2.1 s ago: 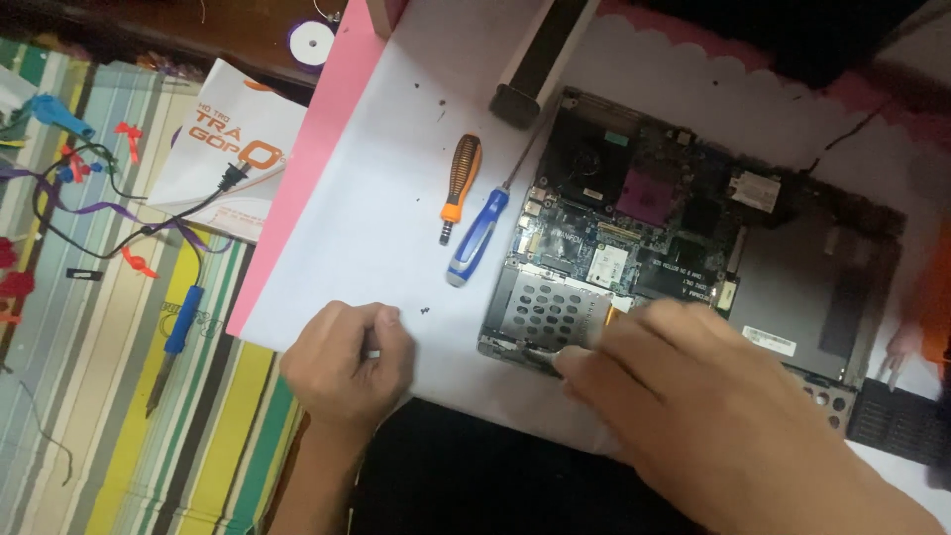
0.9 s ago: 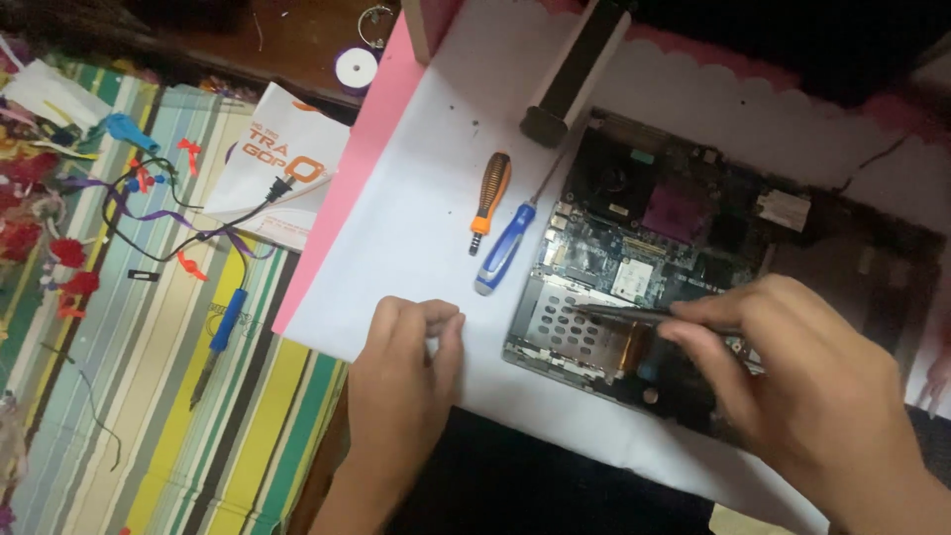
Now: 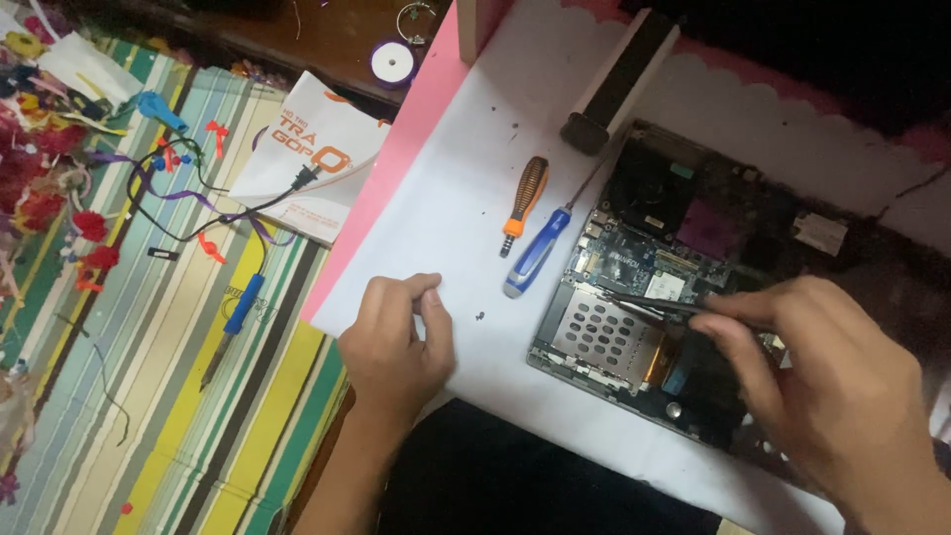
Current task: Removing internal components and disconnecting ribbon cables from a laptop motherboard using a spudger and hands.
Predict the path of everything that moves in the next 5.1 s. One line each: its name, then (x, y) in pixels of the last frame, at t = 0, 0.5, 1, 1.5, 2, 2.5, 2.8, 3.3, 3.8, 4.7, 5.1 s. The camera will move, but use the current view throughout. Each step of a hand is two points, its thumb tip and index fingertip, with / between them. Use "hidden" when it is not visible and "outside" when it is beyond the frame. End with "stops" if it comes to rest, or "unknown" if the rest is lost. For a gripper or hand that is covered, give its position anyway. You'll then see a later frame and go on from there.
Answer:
black tweezer-like spudger tool: (678, 306) (647, 288) (625, 277) (632, 278) (639, 280) (669, 280) (663, 280) (653, 280) (671, 273) hidden hidden
left hand: (427, 292)/(434, 284) (429, 289)/(442, 283) (436, 289)/(445, 283) (436, 291)/(448, 287) (428, 291)/(441, 287) (432, 296)/(445, 294) (435, 295)/(446, 291) (436, 294)/(447, 290) (434, 295)/(446, 291) (443, 294)/(450, 291) (501, 310)/(492, 296)
right hand: (703, 328)/(717, 314) (662, 305)/(722, 317) (659, 305)/(698, 308) (698, 291)/(700, 329) (680, 295)/(694, 308) (659, 306)/(721, 285) (700, 292)/(677, 287) (676, 280)/(668, 231) (670, 321)/(638, 226) (696, 299)/(634, 272) (710, 302)/(652, 256)

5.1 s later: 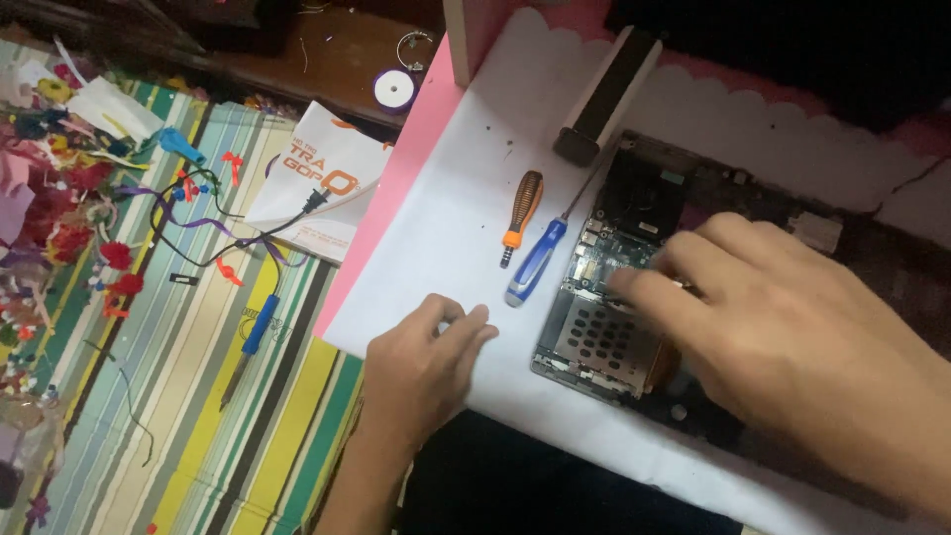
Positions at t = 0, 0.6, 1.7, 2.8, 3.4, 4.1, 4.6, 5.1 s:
black tweezer-like spudger tool: hidden (683, 303) (809, 341) (803, 346) stops
perforated metal card cage with orange ribbon cable: (605, 340) (605, 340) (605, 340) (605, 340) (613, 340) (603, 336) (618, 341) (641, 365)
left hand: (493, 325)/(484, 313) (497, 325)/(479, 299) (477, 323)/(470, 304) (667, 378)/(620, 317) (600, 348)/(583, 308) (571, 339)/(567, 311) (600, 340)/(606, 316) (690, 417)/(670, 346)
right hand: (685, 312)/(627, 270) (703, 323)/(707, 290) (850, 362)/(857, 346) (693, 376)/(711, 356) (658, 399)/(700, 320) (629, 385)/(672, 319) (636, 392)/(676, 309) (645, 427)/(695, 306)

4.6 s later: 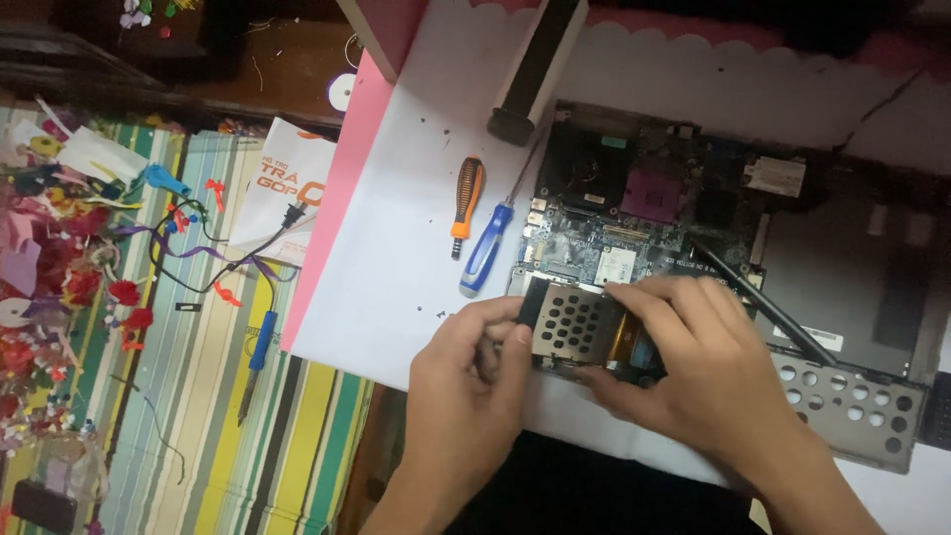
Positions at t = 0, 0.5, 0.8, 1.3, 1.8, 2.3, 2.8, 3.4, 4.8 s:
perforated metal card cage with orange ribbon cable: (575, 322) (598, 345) (659, 354) (680, 371) (703, 378) (719, 379) (720, 379) (714, 389) (574, 323)
left hand: (521, 331)/(532, 303) (599, 403)/(577, 330) (643, 441)/(631, 366) (518, 336)/(492, 302) (492, 326)/(501, 321) (490, 323)/(500, 323) (644, 374)/(626, 359) (645, 377)/(630, 362) (566, 323)/(570, 332)
right hand: (583, 375)/(614, 285) (600, 409)/(639, 278) (613, 391)/(637, 298) (608, 396)/(648, 303) (617, 405)/(653, 307) (648, 407)/(666, 308) (673, 419)/(681, 317) (664, 416)/(677, 321) (631, 368)/(658, 314)

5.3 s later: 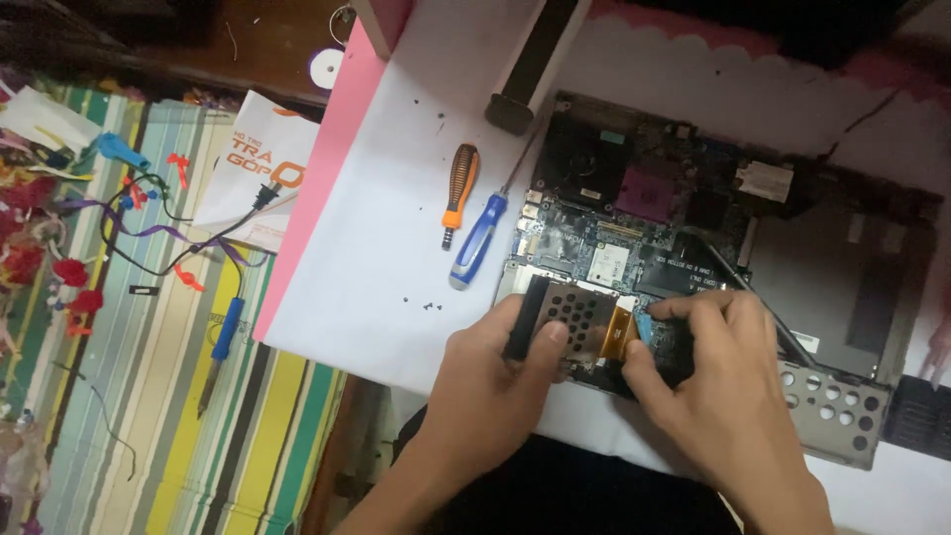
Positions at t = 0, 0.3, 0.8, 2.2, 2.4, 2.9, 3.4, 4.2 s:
perforated metal card cage with orange ribbon cable: (572, 321) (583, 326) (568, 324) (382, 202) (369, 178) (394, 189) stops
left hand: (558, 323)/(566, 327) (569, 327)/(567, 349) (539, 311)/(552, 322) (365, 235)/(389, 254) (335, 201)/(364, 199) (382, 250)/(398, 299) (523, 330)/(493, 323) (506, 317)/(498, 355)
right hand: (637, 350)/(659, 311) (636, 335)/(643, 298) (651, 326)/(642, 328) (702, 398)/(738, 348) (671, 379)/(677, 349) (620, 437)/(644, 356) (635, 428)/(658, 378) (644, 431)/(661, 376)

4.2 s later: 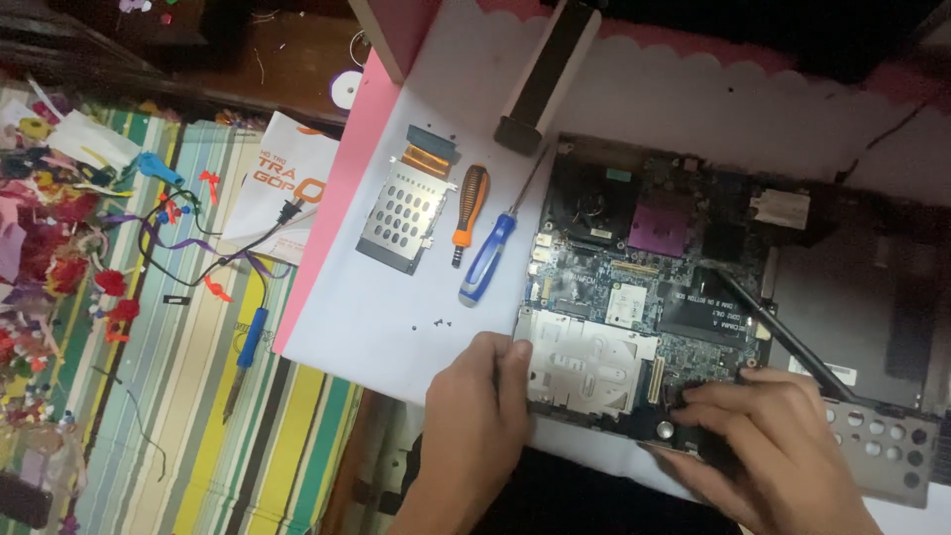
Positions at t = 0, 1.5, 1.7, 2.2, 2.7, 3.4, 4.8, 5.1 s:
hard drive with white label: (578, 366) (584, 357) (583, 356) (582, 363) (510, 347) stops
left hand: (518, 346)/(510, 383) (522, 321)/(519, 350) (522, 321)/(520, 353) (529, 328)/(516, 372) (448, 315)/(457, 355) (474, 335)/(481, 336) (420, 280)/(403, 292) (363, 278)/(379, 294)

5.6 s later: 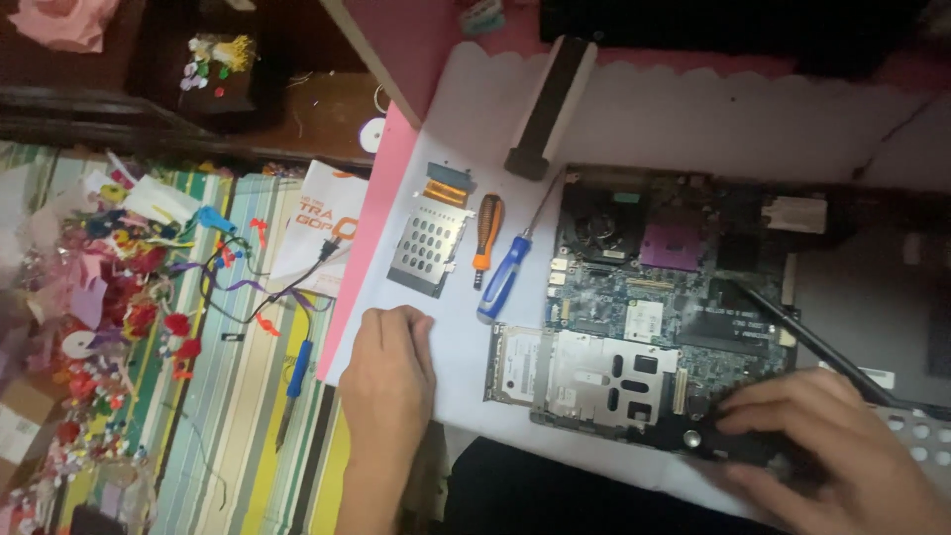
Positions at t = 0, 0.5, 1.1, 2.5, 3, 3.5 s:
left hand: (426, 322)/(416, 326) (436, 327)/(426, 330) (672, 437)/(653, 441) (482, 337)/(496, 358) (413, 362)/(426, 360) (471, 316)/(502, 341)
right hand: (723, 480)/(718, 429) (751, 432)/(769, 376) (700, 423)/(667, 439) outside outside unknown

